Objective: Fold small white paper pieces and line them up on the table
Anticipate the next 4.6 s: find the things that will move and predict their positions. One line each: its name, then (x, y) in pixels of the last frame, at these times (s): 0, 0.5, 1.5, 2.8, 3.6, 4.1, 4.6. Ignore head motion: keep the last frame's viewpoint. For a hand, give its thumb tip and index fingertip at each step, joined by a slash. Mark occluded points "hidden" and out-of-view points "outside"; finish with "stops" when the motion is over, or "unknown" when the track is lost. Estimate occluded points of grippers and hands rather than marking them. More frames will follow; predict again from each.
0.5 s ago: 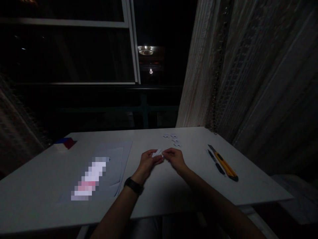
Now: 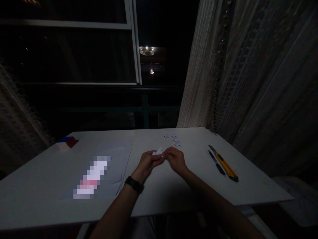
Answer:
small white folded paper piece: (158, 152) (159, 152) (160, 152) (162, 156) (161, 159) (162, 160) hidden
left hand: (162, 157)/(160, 152) (160, 157)/(160, 153) (161, 151)/(159, 151) (162, 151)/(160, 157) (162, 151)/(160, 160) (165, 153)/(161, 159) (164, 155)/(163, 157)
right hand: (165, 154)/(163, 156) (167, 156)/(162, 157) (163, 151)/(163, 158) (163, 153)/(164, 158) (162, 159)/(164, 163) (161, 161)/(165, 165) (162, 163)/(163, 165)

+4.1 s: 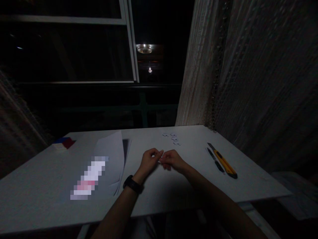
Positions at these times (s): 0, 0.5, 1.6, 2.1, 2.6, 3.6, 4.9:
left hand: (163, 152)/(160, 158) (163, 154)/(162, 156) (161, 151)/(161, 152) (162, 151)/(162, 156) (163, 151)/(162, 155) (160, 149)/(157, 150) (162, 150)/(158, 147)
right hand: (160, 160)/(164, 164) (160, 162)/(161, 163) (163, 151)/(166, 153) (162, 156)/(165, 156) (162, 155)/(167, 155) (162, 158)/(161, 148) (162, 153)/(161, 153)

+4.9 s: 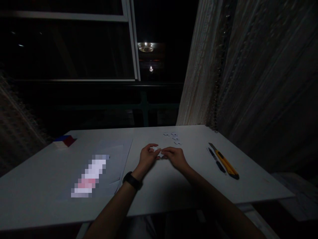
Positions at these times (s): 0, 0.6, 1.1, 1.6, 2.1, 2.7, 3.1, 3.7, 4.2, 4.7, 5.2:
small white folded paper piece: (160, 154) (161, 155) (163, 155) (162, 161) (162, 157) (161, 156) (161, 157) (163, 160) (160, 157) stops

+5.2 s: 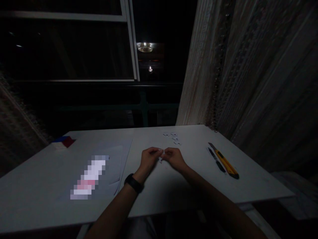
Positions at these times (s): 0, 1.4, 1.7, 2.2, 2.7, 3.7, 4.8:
small white folded paper piece: (161, 157) (162, 154) (164, 155) (161, 153) (159, 153) (159, 157) (158, 150)
right hand: (160, 156)/(163, 156) (165, 153)/(160, 153) (167, 152)/(161, 151) (165, 153)/(161, 153) (161, 155)/(163, 152) (162, 154)/(164, 154) (163, 151)/(164, 152)

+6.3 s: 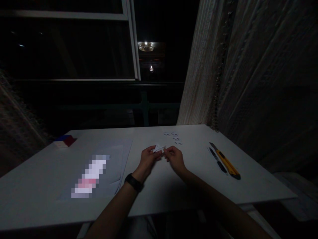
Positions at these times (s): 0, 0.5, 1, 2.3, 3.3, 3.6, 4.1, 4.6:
left hand: (162, 152)/(159, 148) (163, 152)/(161, 151) (162, 152)/(161, 150) (161, 153)/(160, 151) (162, 150)/(160, 151) (156, 146)/(152, 140) (130, 148)/(124, 146) (154, 148)/(152, 141)

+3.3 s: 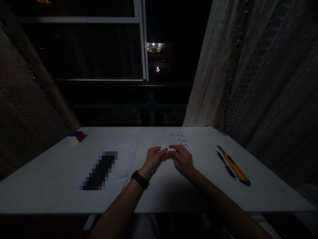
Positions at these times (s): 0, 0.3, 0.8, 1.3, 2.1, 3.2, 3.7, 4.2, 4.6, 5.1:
left hand: (168, 150)/(167, 151) (163, 146)/(159, 140) (137, 147)/(131, 144) (160, 148)/(159, 141) (167, 152)/(165, 146) (168, 149)/(164, 145) (166, 149)/(164, 144) (167, 150)/(163, 147) (166, 151)/(163, 148) (165, 150)/(163, 151)
right hand: (173, 154)/(168, 154) (173, 151)/(170, 151) (173, 150)/(171, 150) (172, 151)/(170, 149) (173, 154)/(168, 154) (170, 156)/(167, 155) (168, 151)/(168, 157) (166, 154)/(167, 160) (165, 155)/(166, 161) (165, 154)/(166, 157)

